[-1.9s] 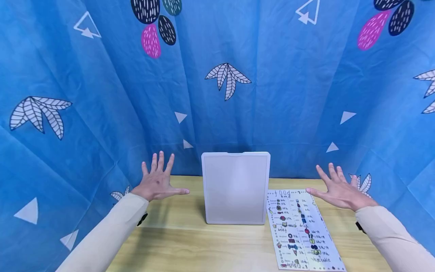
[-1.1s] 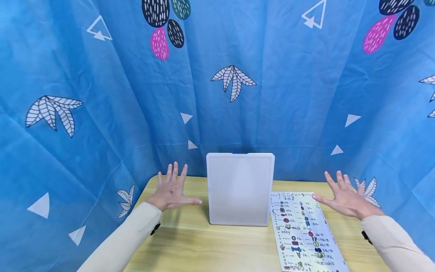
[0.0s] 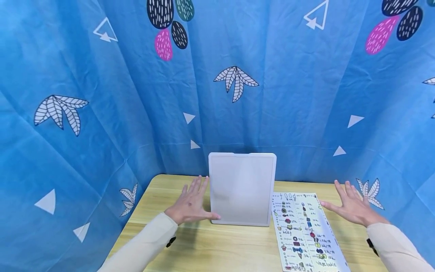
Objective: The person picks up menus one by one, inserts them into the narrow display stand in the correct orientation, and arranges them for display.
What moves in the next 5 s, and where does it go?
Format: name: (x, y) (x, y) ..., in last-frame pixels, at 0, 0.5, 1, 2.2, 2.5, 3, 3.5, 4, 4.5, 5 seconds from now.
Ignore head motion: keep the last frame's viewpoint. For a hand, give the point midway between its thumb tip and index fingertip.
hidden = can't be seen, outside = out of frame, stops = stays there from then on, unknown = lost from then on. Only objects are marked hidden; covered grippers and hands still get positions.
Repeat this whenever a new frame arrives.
left hand: (211, 197) (219, 199) (229, 204) (254, 214) (260, 216) (268, 224) (275, 229) (279, 232) stops
right hand: (329, 190) (327, 192) (327, 195) (326, 202) (326, 203) (327, 207) (326, 210) (324, 212) (323, 214) (322, 216)

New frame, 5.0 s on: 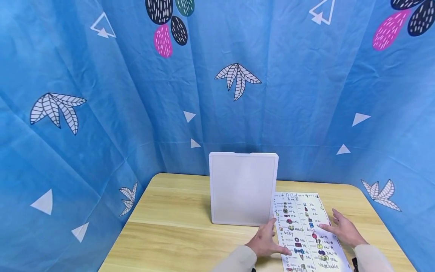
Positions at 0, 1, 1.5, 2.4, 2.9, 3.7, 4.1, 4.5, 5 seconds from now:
hand-drawn paper food menu: (307, 229) (308, 228) (308, 225) (306, 213) (306, 209) (304, 201) (303, 196) (301, 193) (297, 189)
left hand: (282, 236) (285, 234) (279, 231) (275, 219) (274, 212) (269, 201) (268, 199) (266, 194) (261, 189)
right hand: (325, 218) (329, 219) (332, 216) (330, 210) (333, 209) (332, 205) (330, 204) (325, 203) (321, 200)

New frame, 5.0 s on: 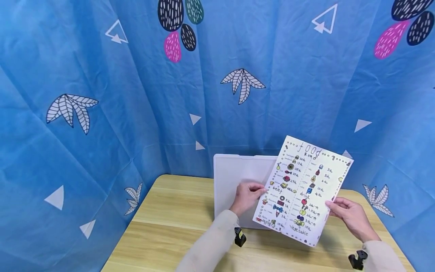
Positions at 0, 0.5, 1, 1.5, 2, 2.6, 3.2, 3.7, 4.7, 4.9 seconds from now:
hand-drawn paper food menu: (300, 191) (298, 188) (295, 185) (291, 181) (287, 174) (278, 166) (275, 158) (271, 150) (268, 135) (267, 134)
left hand: (265, 191) (261, 188) (256, 184) (252, 180) (248, 175) (239, 167) (235, 160) (232, 154) (229, 138) (228, 137)
right hand: (324, 203) (322, 202) (319, 201) (317, 194) (313, 187) (303, 178) (299, 170) (295, 161) (293, 146) (292, 145)

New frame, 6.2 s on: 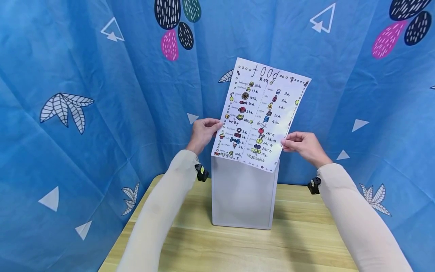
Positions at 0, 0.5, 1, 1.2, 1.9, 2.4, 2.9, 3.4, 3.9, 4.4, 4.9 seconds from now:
hand-drawn paper food menu: (258, 119) (256, 112) (254, 107) (253, 106) (252, 102) (252, 103) (253, 105) (253, 110) (254, 112) stops
left hand: (219, 123) (217, 114) (215, 111) (214, 109) (212, 106) (212, 107) (213, 109) (214, 113) (216, 116) stops
right hand: (281, 141) (278, 136) (275, 132) (274, 131) (271, 127) (272, 128) (273, 130) (274, 133) (276, 134) stops

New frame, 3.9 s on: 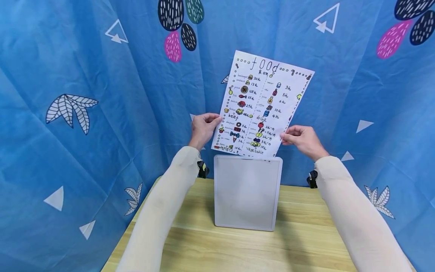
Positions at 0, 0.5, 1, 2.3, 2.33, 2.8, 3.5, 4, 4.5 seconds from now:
hand-drawn paper food menu: (257, 113) (257, 114) (257, 114) (259, 114) (259, 114) (258, 114) (256, 115) (253, 118) (250, 122)
left hand: (219, 117) (219, 120) (219, 120) (220, 120) (220, 120) (220, 121) (220, 124) (218, 129) (216, 135)

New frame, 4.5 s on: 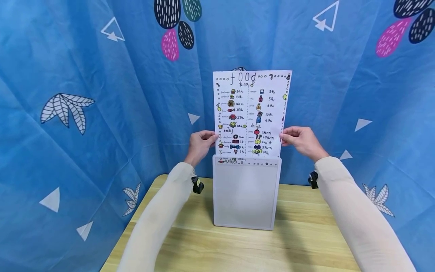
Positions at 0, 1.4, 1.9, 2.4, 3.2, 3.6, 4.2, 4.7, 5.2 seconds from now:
hand-drawn paper food menu: (249, 122) (247, 125) (247, 128) (247, 131) (246, 138) (246, 139) (246, 141) (246, 144) (247, 146)
left hand: (215, 135) (211, 117) (212, 119) (212, 123) (212, 130) stops
right hand: (278, 136) (280, 96) (282, 96) (281, 100) (280, 107) (280, 108) (281, 105) (280, 107) (281, 111)

